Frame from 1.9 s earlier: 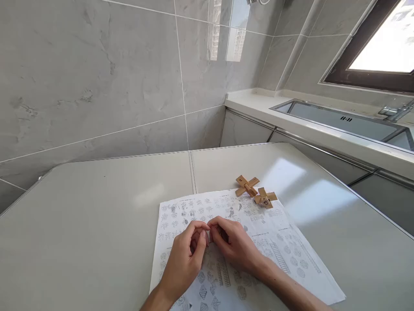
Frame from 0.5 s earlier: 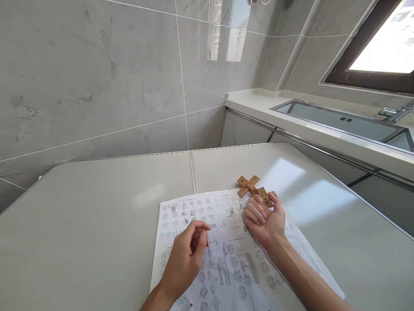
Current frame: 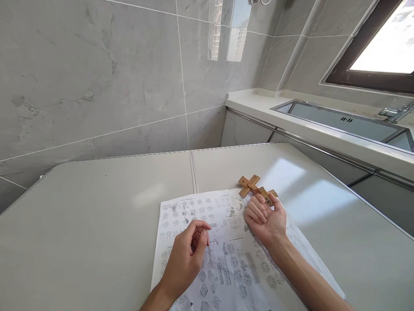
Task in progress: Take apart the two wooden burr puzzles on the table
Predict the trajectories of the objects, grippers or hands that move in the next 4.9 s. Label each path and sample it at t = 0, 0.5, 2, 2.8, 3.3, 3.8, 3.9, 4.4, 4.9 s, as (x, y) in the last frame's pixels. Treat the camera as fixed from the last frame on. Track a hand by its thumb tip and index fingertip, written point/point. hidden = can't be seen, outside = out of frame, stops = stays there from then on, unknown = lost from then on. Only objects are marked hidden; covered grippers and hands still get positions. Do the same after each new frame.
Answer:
light wooden burr puzzle piece: (267, 198) (271, 198) (218, 237) (216, 236) (211, 230) (210, 231) (210, 231) (208, 226) (205, 224)
light notched wooden puzzle piece: (267, 198) (271, 198) (216, 237) (214, 236) (210, 230) (208, 231) (209, 232) (206, 228) (203, 225)
light notched wooden puzzle piece: (267, 198) (271, 198) (216, 237) (215, 235) (211, 230) (209, 231) (209, 231) (205, 228) (202, 225)
left hand: (208, 230)/(212, 234) (208, 231)/(212, 233) (212, 250)/(219, 220) (211, 244)/(218, 222) (206, 238)/(213, 216) (207, 247)/(211, 215) (207, 246)/(212, 215) (214, 240)/(204, 214) (212, 235)/(198, 211)
right hand: (265, 194)/(269, 204) (267, 193)/(264, 205) (213, 256)/(227, 257) (213, 256)/(230, 258) (216, 234)/(222, 258) (215, 241)/(222, 253) (215, 242)/(223, 254) (213, 235)/(225, 243) (214, 226)/(210, 223)

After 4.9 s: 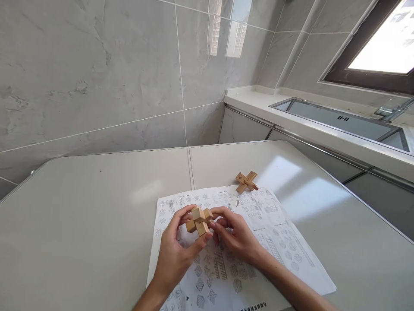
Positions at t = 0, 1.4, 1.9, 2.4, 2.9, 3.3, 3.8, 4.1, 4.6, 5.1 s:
light wooden burr puzzle piece: (201, 220) (209, 207) (208, 207) (205, 216) (203, 212) (208, 214) (209, 216) (207, 216) (203, 218) (184, 213)
light notched wooden puzzle piece: (199, 221) (195, 219) (195, 223) (196, 222) (196, 222) (196, 222) (196, 222) (196, 221) (197, 224) (181, 216)
light notched wooden puzzle piece: (198, 221) (201, 210) (200, 213) (196, 215) (177, 204) (179, 213) (183, 218) (186, 225) (189, 232) (177, 222)
left hand: (208, 231)/(194, 207) (202, 225)/(193, 205) (204, 226)/(197, 208) (196, 222)/(200, 218) (178, 208)/(174, 217) (180, 216)/(174, 231) (190, 228)/(186, 224) (201, 231)/(197, 207) (203, 232)/(201, 208) (189, 216)/(186, 202)
right hand: (210, 223)/(206, 219) (215, 213)/(212, 214) (213, 214)/(210, 213) (210, 222)/(209, 226) (209, 222)/(209, 221) (215, 223)/(220, 226) (216, 223)/(222, 226) (215, 224)/(220, 227) (208, 227)/(213, 230) (208, 227)/(207, 231)

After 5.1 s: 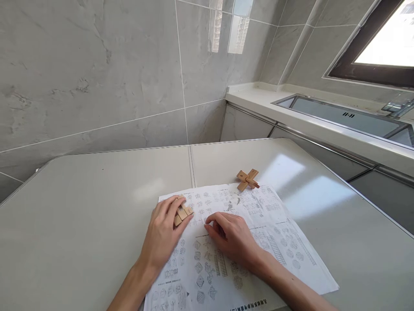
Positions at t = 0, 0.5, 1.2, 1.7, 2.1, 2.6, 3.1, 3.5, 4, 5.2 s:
light wooden burr puzzle piece: (185, 210) (174, 202) (166, 206) stops
light notched wooden puzzle piece: (181, 213) (170, 207) (159, 213) stops
light notched wooden puzzle piece: (177, 219) (166, 212) (153, 218) stops
brown flat wooden puzzle slat with logo: (248, 180) (248, 180) (248, 180) (248, 180) (248, 180) (245, 179) (244, 179) (241, 182) (232, 202) (232, 230)
brown slotted wooden puzzle slat: (248, 180) (248, 180) (248, 180) (248, 180) (248, 180) (246, 180) (244, 180) (243, 185) (233, 210) (199, 255)
brown slotted wooden puzzle slat: (248, 180) (248, 180) (248, 180) (248, 180) (248, 180) (245, 179) (244, 179) (241, 182) (232, 202) (231, 222)
left hand: (189, 214)/(187, 199) (179, 207)/(171, 193) (191, 221)/(190, 205) (214, 252)/(219, 246) (215, 257)/(220, 257) (216, 257)/(220, 259) (216, 257)/(221, 257) (217, 257)/(221, 260) (208, 238)/(206, 224) (216, 271)/(208, 217)
right hand: (209, 224)/(208, 228) (211, 223)/(211, 233) (210, 224)/(211, 232) (210, 220)/(214, 226) (226, 203)/(225, 207) (246, 186)/(241, 188) (250, 184)/(246, 187) (241, 189)/(245, 192) (230, 230)/(232, 239) (237, 259)/(240, 275)

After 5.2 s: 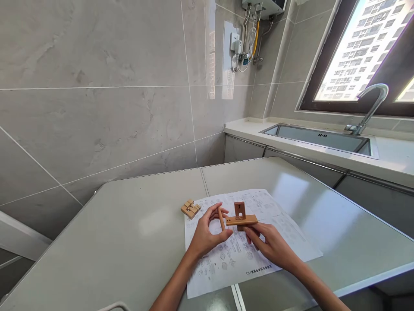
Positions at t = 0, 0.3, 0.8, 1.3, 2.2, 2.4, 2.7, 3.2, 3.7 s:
brown flat wooden puzzle slat with logo: (243, 220) (245, 231) (235, 239) (224, 240) (225, 232) (222, 233) (215, 231) (194, 226) (190, 221)
brown slotted wooden puzzle slat: (221, 219) (205, 222) (189, 224) stops
brown slotted wooden puzzle slat: (241, 214) (242, 226) (230, 234) (218, 234) (210, 227) (206, 227) (185, 232) (183, 236) (184, 238)
left hand: (233, 233)/(224, 205) (214, 233)/(204, 209) (198, 225)/(182, 214) (212, 233)/(213, 228) (204, 223)/(201, 237) (197, 222)/(193, 236) (180, 224)/(176, 238) (183, 227)/(173, 242) (179, 228)/(170, 239)
right hand: (246, 229)/(250, 243) (252, 239)/(250, 246) (244, 244)/(243, 251) (232, 245)/(230, 252) (223, 229)/(222, 226) (221, 225)/(215, 224) (209, 226)/(206, 218) (191, 225)/(187, 218) (190, 222)/(190, 221)

